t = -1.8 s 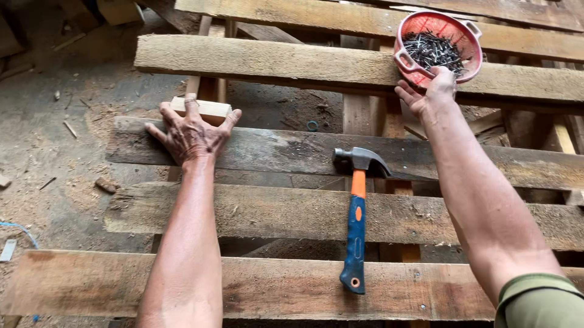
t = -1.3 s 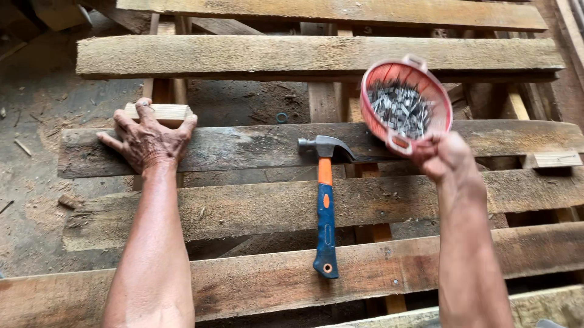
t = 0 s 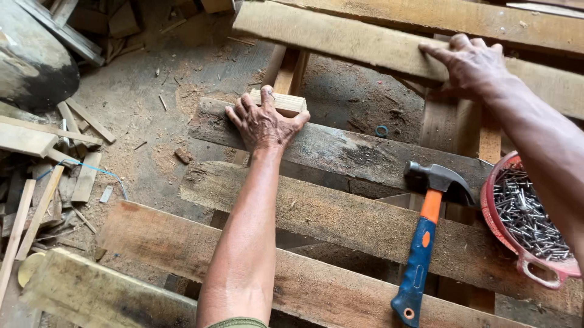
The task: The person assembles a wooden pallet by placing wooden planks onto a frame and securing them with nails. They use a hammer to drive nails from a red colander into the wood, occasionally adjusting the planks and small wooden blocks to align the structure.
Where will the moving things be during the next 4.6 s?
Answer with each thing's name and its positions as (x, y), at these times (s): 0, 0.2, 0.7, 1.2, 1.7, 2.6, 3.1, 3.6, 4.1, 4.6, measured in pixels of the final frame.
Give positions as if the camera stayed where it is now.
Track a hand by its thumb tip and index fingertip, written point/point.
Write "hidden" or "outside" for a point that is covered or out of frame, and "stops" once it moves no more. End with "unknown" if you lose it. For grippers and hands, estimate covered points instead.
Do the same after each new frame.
small wooden spacer block: (280, 102) (280, 102) (279, 102) (278, 105) (280, 101) (280, 102) (299, 110) stops
rough pale wooden plank: (474, 71) (473, 86) (463, 117) (451, 121) (459, 120) (469, 123) (511, 138) (560, 143) (558, 144) (557, 131)
yellow-brown wooden plank with dark marks: hidden (369, 42) (369, 42) (460, 77) (483, 72) stops
left hand: (307, 113)/(264, 85) (305, 116)/(264, 88) (304, 114)/(266, 93) (304, 115)/(259, 89) (308, 111)/(266, 92) (309, 111)/(264, 91) (390, 102)/(375, 73) outside outside outside
right hand: (431, 98)/(421, 44) (426, 117)/(416, 62) (419, 142)/(406, 97) (465, 100)/(446, 71) (337, 118)/(343, 76) (348, 122)/(348, 83) (454, 125)/(447, 106) outside outside outside

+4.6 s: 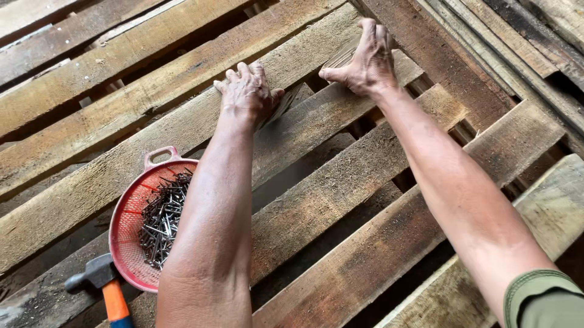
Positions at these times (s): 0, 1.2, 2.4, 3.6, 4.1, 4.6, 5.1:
red colander of nails: (157, 221) (157, 221) (317, 164) (327, 160) stops
claw hammer with blue and orange handle: (113, 301) (113, 301) (113, 301) (113, 301) (113, 301) (113, 301) (141, 326)
small wooden spacer block: (345, 58) (335, 75) stops
rough pale wooden plank: (187, 129) (181, 137) (148, 161) (138, 170) (121, 177) stops
left hand: (283, 88)/(254, 64) (195, 93)/(177, 102) (152, 157)/(128, 145) (155, 164)/(137, 144) (152, 161)/(131, 143) (131, 178)/(113, 151) outside
right hand: (321, 74)/(360, 23) (284, 122)/(294, 109) (362, 145)/(350, 135) (351, 151)/(353, 149) (230, 124)/(235, 129) (130, 142)/(129, 141) (135, 147)/(132, 142)

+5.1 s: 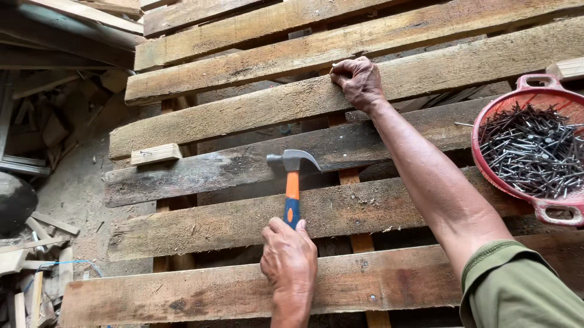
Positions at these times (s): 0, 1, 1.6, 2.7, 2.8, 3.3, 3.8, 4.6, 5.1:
claw hammer with blue and orange handle: (291, 210) (319, 80) (322, 89) (318, 97) (315, 84) (317, 113) (315, 115) (283, 117) (288, 116)
left hand: (302, 219)/(284, 229) (322, 103)/(315, 113) (318, 107)/(311, 116) (316, 115)/(307, 124) (315, 114)/(309, 122) (325, 131)/(317, 139) (324, 136)/(314, 141) (301, 132)/(298, 142) (302, 132)/(298, 142)
right hand: (330, 75)/(330, 71) (333, 77)/(334, 76) (350, 69)/(349, 67) (351, 71)/(349, 69) (352, 71)/(351, 71) (526, 86)/(523, 91) (539, 128)/(536, 117) (334, 80)/(332, 74) (334, 85)/(336, 83)

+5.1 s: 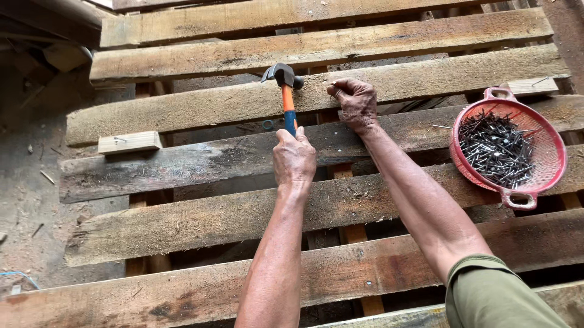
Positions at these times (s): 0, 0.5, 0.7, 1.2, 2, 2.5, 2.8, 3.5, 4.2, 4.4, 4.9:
claw hammer with blue and orange handle: (289, 111) (313, 106) (328, 102) (325, 88) (334, 108) (308, 105) (318, 117) (301, 131) (303, 132) (301, 133) (299, 142)
small wooden spacer block: (530, 87) (530, 87) (530, 87) (530, 87) (530, 87) (530, 87) (530, 87) (530, 87) (539, 83) (533, 85) outside
left hand: (300, 128)/(293, 138) (316, 128)/(310, 139) (329, 125)/(318, 133) (327, 114)/(318, 124) (332, 123)/(323, 134) (317, 136)/(301, 132) (314, 141)/(305, 145) (309, 155)/(289, 148) (323, 159)/(291, 156) stops
right hand: (325, 86)/(327, 84) (324, 91)/(324, 88) (322, 89)/(323, 87) (357, 79)/(351, 67) (349, 79)/(352, 65) (349, 80)/(352, 69) (350, 77)/(352, 67) (368, 95)/(370, 83) (513, 95)/(571, 79) (500, 83)/(563, 79) (575, 84)/(577, 53)

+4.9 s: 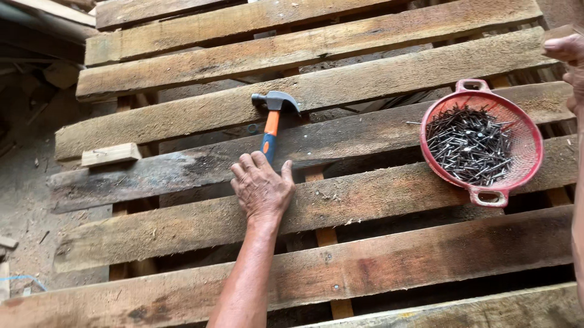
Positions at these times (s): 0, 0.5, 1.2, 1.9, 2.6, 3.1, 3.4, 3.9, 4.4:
small wooden spacer block: (110, 155) (110, 155) (87, 119) (131, 97) (127, 106) (120, 107) stops
small wooden spacer block: (561, 38) (354, 90) (196, 115) (204, 115) (204, 115) (204, 115) (204, 115) (249, 61) (490, 35)
left hand: (289, 162)/(256, 159) (156, 139)/(107, 155) (100, 112)/(50, 113) (151, 95)/(107, 89) (131, 89)/(98, 94) (131, 89)/(102, 89) (183, 80)/(165, 77) (177, 81)/(162, 84) (303, 60)/(286, 41)
right hand: (555, 68)/(555, 36) (341, 103)/(359, 71) (183, 134)/(202, 95) (188, 72)/(198, 53) (237, 63)/(244, 58) (229, 103)/(241, 87) (274, 126)/(276, 101) (254, 80)/(258, 66) (492, 49)/(493, 27)

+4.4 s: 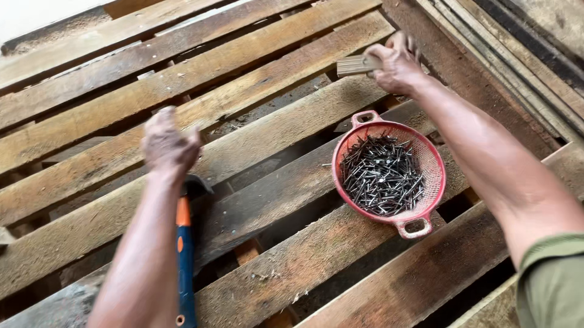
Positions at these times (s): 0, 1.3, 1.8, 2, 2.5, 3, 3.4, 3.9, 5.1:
claw hammer with blue and orange handle: (183, 241) (183, 241) (183, 241) (183, 241) (183, 241) (183, 241) (183, 241) (166, 219) (126, 132)
small wooden spacer block: (361, 65) (343, 60) (329, 65) stops
yellow-brown wooden plank with dark marks: (187, 118) (206, 110) (192, 116) (185, 119) stops
left hand: (197, 125)/(172, 111) (246, 95)/(208, 84) (244, 100)/(206, 87) (247, 99)/(212, 86) (153, 143)/(137, 134) (164, 152)/(140, 143) (181, 233)/(148, 234) (178, 240)/(181, 248) (137, 163)/(148, 174)
right hand: (372, 72)/(366, 53) (363, 48)/(375, 46) (380, 156)/(378, 150) (314, 102)/(312, 101) (258, 134)/(260, 136) (174, 103)/(179, 105) (177, 104)/(175, 106) (172, 104)/(180, 111) (183, 113)/(196, 86)

